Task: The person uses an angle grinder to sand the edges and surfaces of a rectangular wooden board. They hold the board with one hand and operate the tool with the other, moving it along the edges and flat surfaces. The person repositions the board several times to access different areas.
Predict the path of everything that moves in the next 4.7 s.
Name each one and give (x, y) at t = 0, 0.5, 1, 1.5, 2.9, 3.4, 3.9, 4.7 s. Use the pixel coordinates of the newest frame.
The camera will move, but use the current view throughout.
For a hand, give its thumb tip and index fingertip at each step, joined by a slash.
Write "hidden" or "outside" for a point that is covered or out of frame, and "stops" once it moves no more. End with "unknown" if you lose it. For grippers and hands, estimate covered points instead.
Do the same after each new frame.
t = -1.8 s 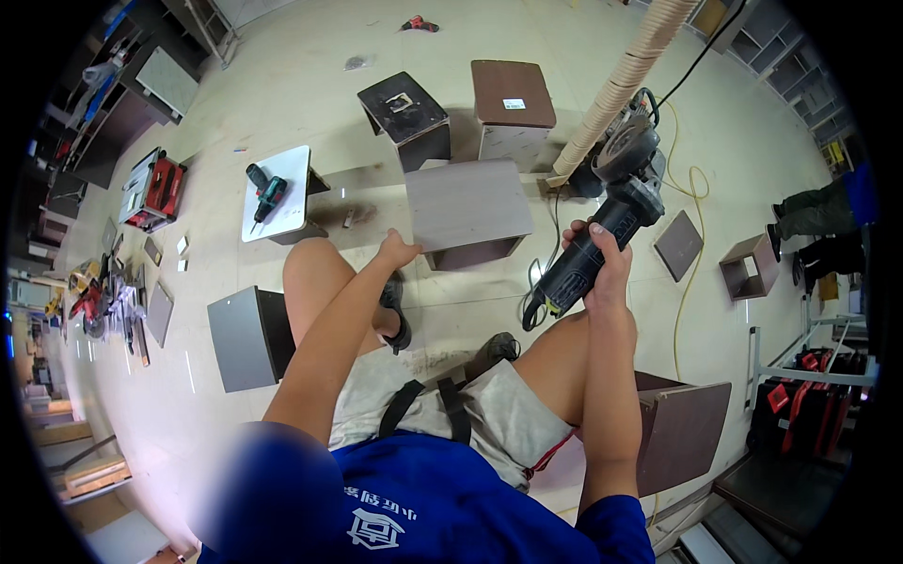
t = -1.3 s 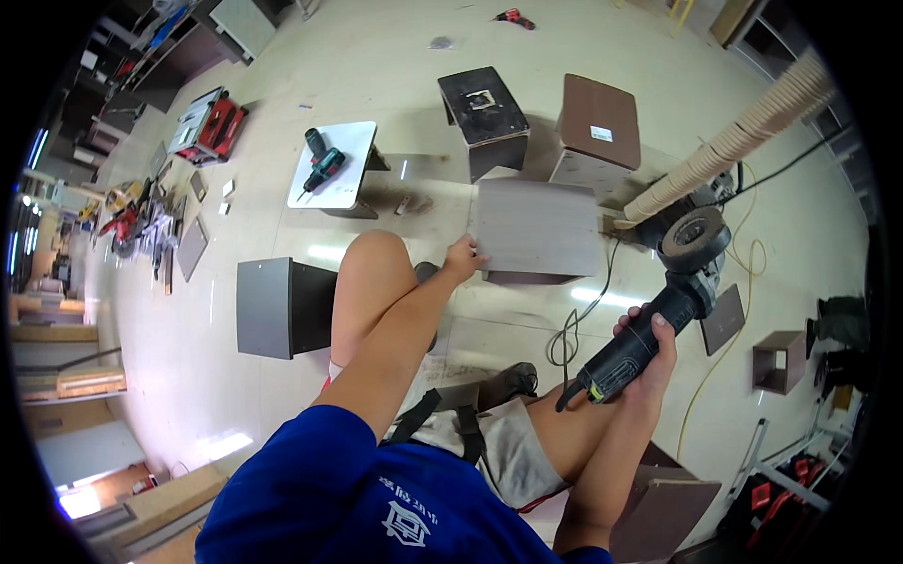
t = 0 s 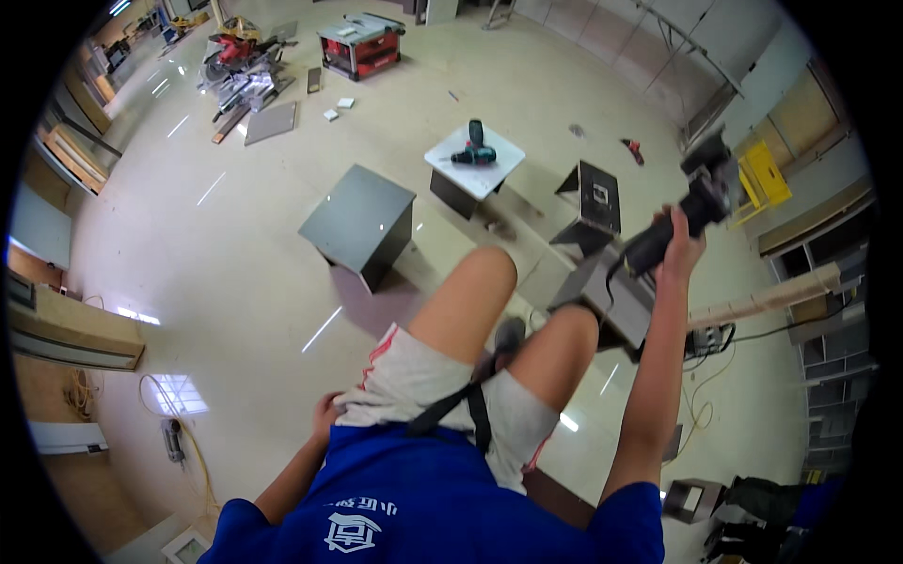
black angle grinder: (684, 219) (658, 265) (686, 256) (597, 249) (539, 294) (539, 298) (530, 281) (534, 276)
blue-gray wooden stool: (360, 221) (360, 221) (381, 224) (395, 229) (441, 234) stops
left hand: (340, 404)/(342, 394) (306, 244)/(308, 226) (344, 238)/(320, 223) (356, 240)/(331, 251) (489, 360)/(491, 349) (489, 350)/(489, 353) (479, 337)/(479, 339) (475, 321)/(474, 325)
right hand: (676, 211)/(681, 207) (642, 265)/(655, 261) (661, 254)/(668, 246) (585, 245)/(593, 242) (538, 288)/(534, 287) (544, 285)/(539, 285) (531, 272)/(533, 274) (532, 268)/(535, 270)

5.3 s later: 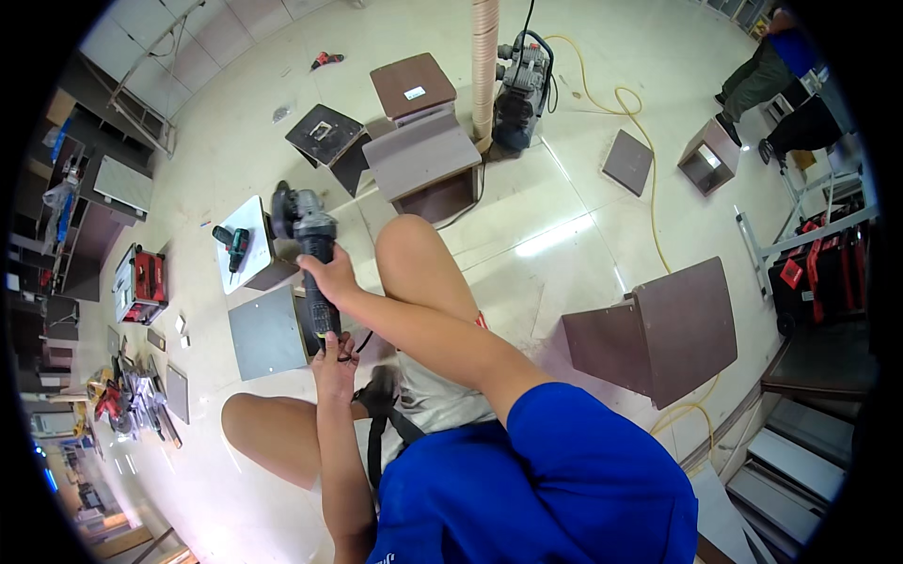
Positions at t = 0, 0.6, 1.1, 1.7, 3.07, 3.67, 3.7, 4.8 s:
black angle grinder: (317, 258) (425, 216) (498, 201) (471, 203) (466, 267) (459, 289) stops
light gray wood-grain board stool: (422, 162) (422, 162) (422, 162) (422, 162) (416, 185) stops
left hand: (330, 334)/(338, 335) (412, 289)/(417, 297) (468, 251)/(467, 251) (436, 255)/(437, 249) (384, 230)/(374, 215) (398, 235)/(382, 204) (397, 235)/(381, 204) (411, 231)/(393, 204)
right hand: (302, 258)/(312, 253) (414, 207)/(420, 210) (518, 177)/(498, 190) (489, 185)/(482, 192) (460, 258)/(459, 267) (455, 281)/(453, 292) stops

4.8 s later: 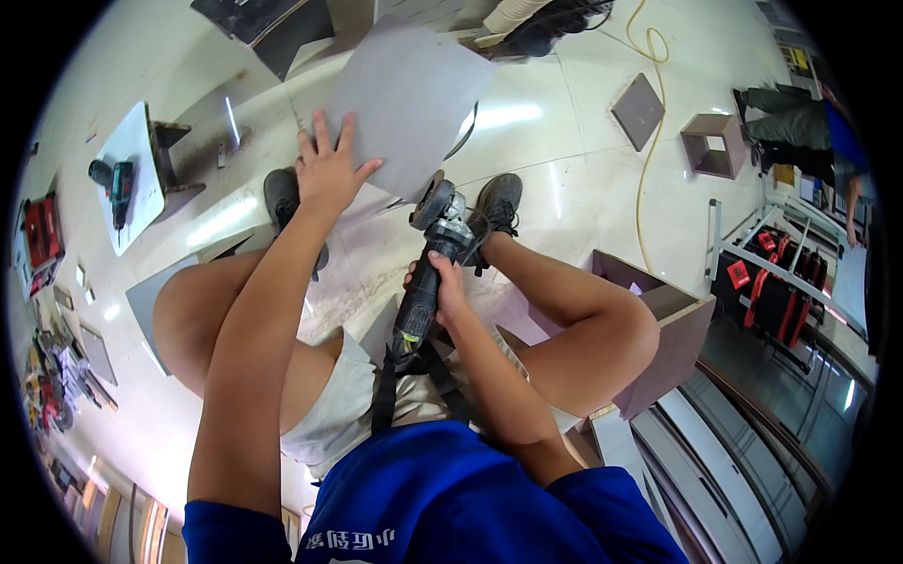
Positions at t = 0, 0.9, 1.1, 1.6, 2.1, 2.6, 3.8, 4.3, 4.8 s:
black angle grinder: (433, 262) (451, 216) (454, 202) (479, 157) (477, 168) (429, 251) (441, 250) (449, 236) (470, 209)
light gray wood-grain board stool: (401, 110) (417, 102) (416, 101) (417, 97) (417, 99) (415, 101) (430, 86) stops
left hand: (374, 162)/(349, 116) (369, 164)/(344, 117) (366, 165)/(343, 117) (364, 169)/(340, 121) (364, 168)/(341, 121) (364, 159)/(340, 114) (388, 135)/(353, 97) (393, 138)/(361, 99) (392, 141)/(361, 101)
right hand: (431, 252)/(425, 258) (445, 211)/(440, 217) (449, 199)/(445, 206) (476, 150)/(470, 158) (472, 161)/(465, 167) (422, 245)/(419, 244) (434, 244)/(433, 242) (434, 239)/(443, 237) (456, 208)/(464, 203)

